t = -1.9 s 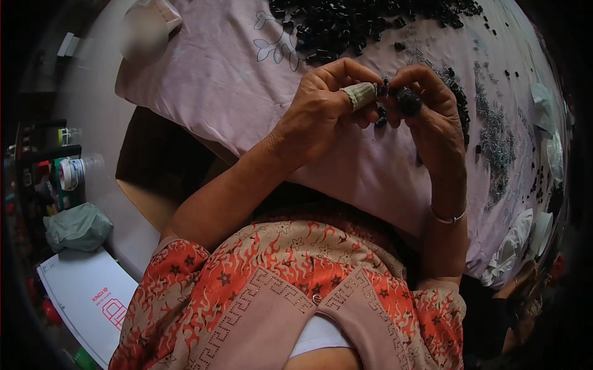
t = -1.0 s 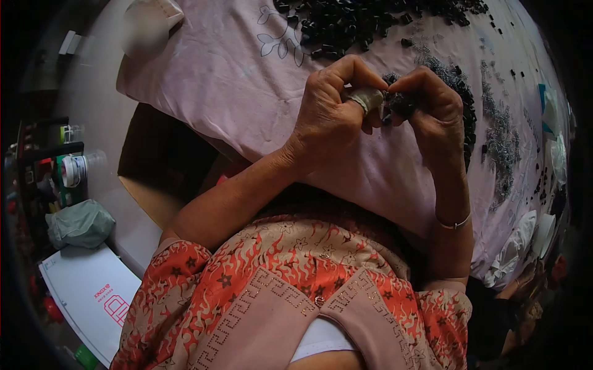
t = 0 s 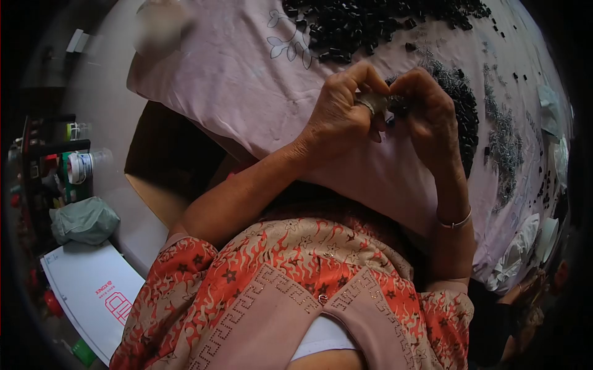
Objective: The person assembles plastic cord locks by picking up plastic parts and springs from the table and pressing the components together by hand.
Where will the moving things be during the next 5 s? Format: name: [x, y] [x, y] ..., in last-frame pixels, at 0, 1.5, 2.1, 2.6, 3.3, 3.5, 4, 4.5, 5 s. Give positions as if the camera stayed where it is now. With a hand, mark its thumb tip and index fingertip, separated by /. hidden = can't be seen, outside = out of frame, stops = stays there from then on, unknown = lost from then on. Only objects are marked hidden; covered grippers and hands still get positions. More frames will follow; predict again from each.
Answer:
black plastic cord lock body: hidden hidden hidden hidden [381, 93] [388, 102] [387, 101] [381, 91] [391, 101]
left hand: [371, 104]/[387, 97] [195, 109]/[196, 97] [316, 59]/[324, 48] [330, 78]/[341, 69] [372, 94]/[386, 81] [372, 104]/[387, 94] [377, 103]/[393, 88] [372, 90]/[381, 80] [379, 103]/[385, 94]
right hand: [406, 104]/[396, 92] [372, 124]/[367, 117] [421, 90]/[419, 86] [421, 93]/[414, 80] [418, 100]/[409, 84] [414, 98]/[408, 78] [413, 99]/[406, 86] [416, 100]/[407, 86] [407, 105]/[402, 88]

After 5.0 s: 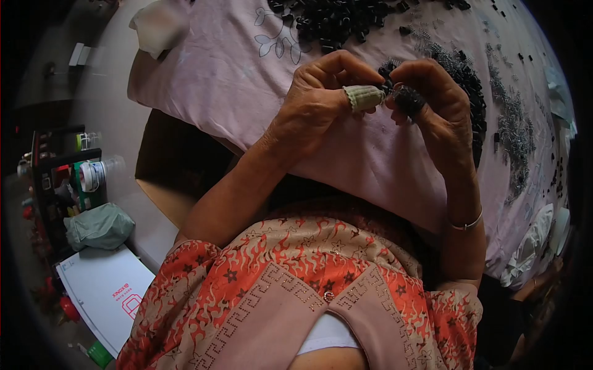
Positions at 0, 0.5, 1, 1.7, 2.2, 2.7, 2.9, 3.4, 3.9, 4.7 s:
black plastic cord lock body: [384, 90] [384, 93] [364, 83] [333, 42] [340, 47] [347, 50] [349, 51] [353, 52] [366, 67] [373, 71]
left hand: [372, 93]/[377, 82] [377, 97]/[380, 86] [336, 80]/[359, 69] [312, 51]/[321, 35] [319, 56]/[334, 38] [326, 56]/[341, 40] [330, 53]/[339, 42] [336, 62]/[345, 44] [346, 69]/[359, 55] [358, 74]/[362, 63]
right hand: [402, 92]/[396, 74] [395, 98]/[390, 80] [407, 93]/[399, 86] [424, 85]/[403, 62] [426, 87]/[405, 61] [431, 101]/[417, 82] [403, 75]/[393, 64] [383, 66]/[378, 55] [412, 75]/[399, 63] [409, 77]/[393, 66]

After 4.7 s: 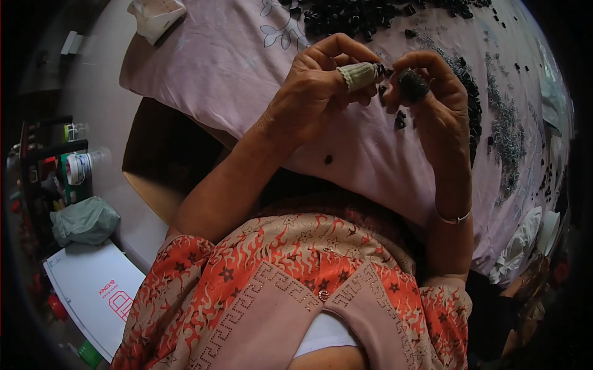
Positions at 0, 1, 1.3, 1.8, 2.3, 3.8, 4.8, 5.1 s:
black plastic cord lock body: [381, 69] [359, 50] [361, 51] [363, 53] [382, 73] [383, 77] [380, 88] [385, 82]
left hand: [365, 71]/[370, 61] [345, 55]/[351, 41] [338, 54]/[354, 42] [346, 57]/[353, 44] [364, 76]/[372, 64] [371, 82]/[377, 70] [359, 88]/[373, 83] [371, 85]/[378, 78]
right hand: [416, 78]/[400, 66] [364, 127]/[365, 115] [388, 125]/[371, 107] [381, 126]/[368, 113] [392, 112]/[391, 91] [410, 77]/[398, 81] [390, 89]/[390, 90] [395, 82]/[396, 84]

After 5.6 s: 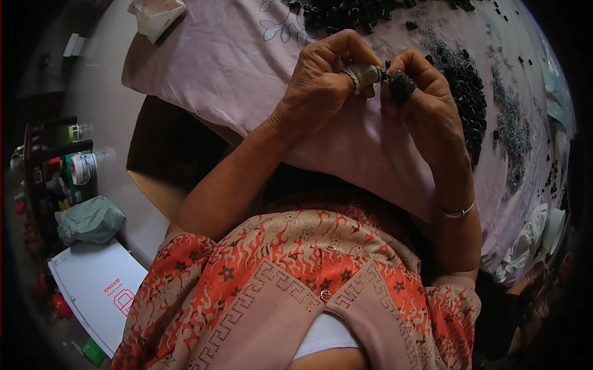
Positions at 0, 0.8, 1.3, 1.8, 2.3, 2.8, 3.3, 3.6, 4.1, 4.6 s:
black plastic cord lock body: [383, 75] [379, 64] [368, 48] [372, 48] [373, 50] [372, 50] [376, 53] stops
left hand: [372, 71]/[374, 69] [369, 62]/[374, 58] [352, 49]/[362, 40] [362, 49]/[366, 45] [362, 48]/[368, 41] [363, 48]/[369, 43] [366, 51]/[372, 46] [368, 51]/[374, 46] unknown
right hand: [394, 74]/[395, 78] [399, 71]/[395, 75] [436, 76]/[430, 59] [405, 48]/[398, 41] [449, 71]/[438, 54] [430, 107]/[417, 91] [443, 129]/[432, 106] [422, 105]/[408, 84] [438, 113]/[429, 95] [432, 107]/[427, 92]

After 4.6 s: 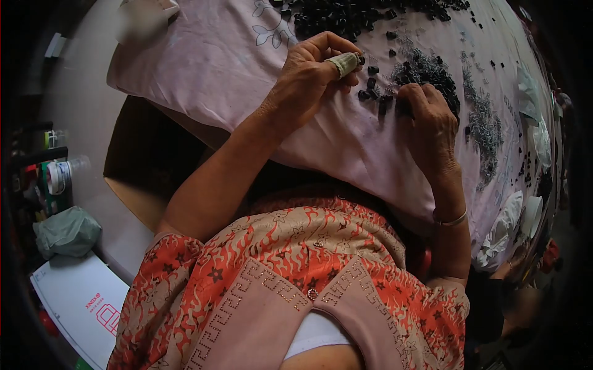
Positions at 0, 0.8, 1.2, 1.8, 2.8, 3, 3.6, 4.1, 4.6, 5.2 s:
black plastic cord lock body: [361, 60] [365, 64] [364, 65] [365, 67] [366, 68] [366, 68] [370, 70] [374, 76] [375, 78] [375, 85]
black plastic cord lock plunger: hidden hidden hidden hidden hidden [403, 75] [386, 79] [381, 82] [382, 81] [379, 86]
left hand: [353, 57]/[359, 53] [356, 63]/[362, 56] [352, 62]/[360, 56] [354, 65]/[362, 61] [356, 65]/[364, 62] [355, 66]/[363, 61] [357, 69]/[364, 63] [366, 73]/[371, 70] [366, 73]/[372, 69] [356, 87]/[372, 80]
right hand: [408, 108]/[404, 94] [421, 68]/[405, 58] [430, 82]/[408, 63] [433, 84]/[408, 63] [427, 87]/[404, 69] [423, 86]/[404, 67] [402, 84]/[389, 70] [390, 85]/[382, 75] [393, 83]/[384, 78] [386, 85]/[382, 84]

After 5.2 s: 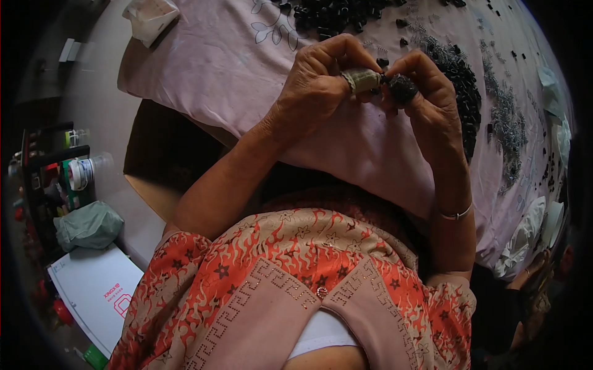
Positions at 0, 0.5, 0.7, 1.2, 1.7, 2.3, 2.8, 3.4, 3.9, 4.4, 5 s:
black plastic cord lock body: [382, 79] [383, 85] [386, 77] [378, 66] [378, 68] [379, 68] [379, 68] [380, 70] [381, 70] [381, 70] [385, 74]
left hand: [361, 81]/[377, 73] [371, 86]/[375, 82] [375, 79]/[380, 75] [366, 67]/[372, 59] [367, 67]/[373, 61] [368, 67]/[374, 59] [369, 69]/[375, 61] [367, 69]/[377, 62] [367, 69]/[379, 61] [369, 70]/[379, 63] [371, 73]/[380, 70]
right hand: [394, 78]/[390, 78] [395, 85]/[387, 83] [404, 80]/[397, 70] [430, 83]/[426, 65] [402, 100]/[394, 88] [414, 91]/[403, 76] [398, 92]/[391, 80] [414, 75]/[402, 61] [411, 76]/[401, 62] [414, 73]/[403, 63] [407, 77]/[400, 66]

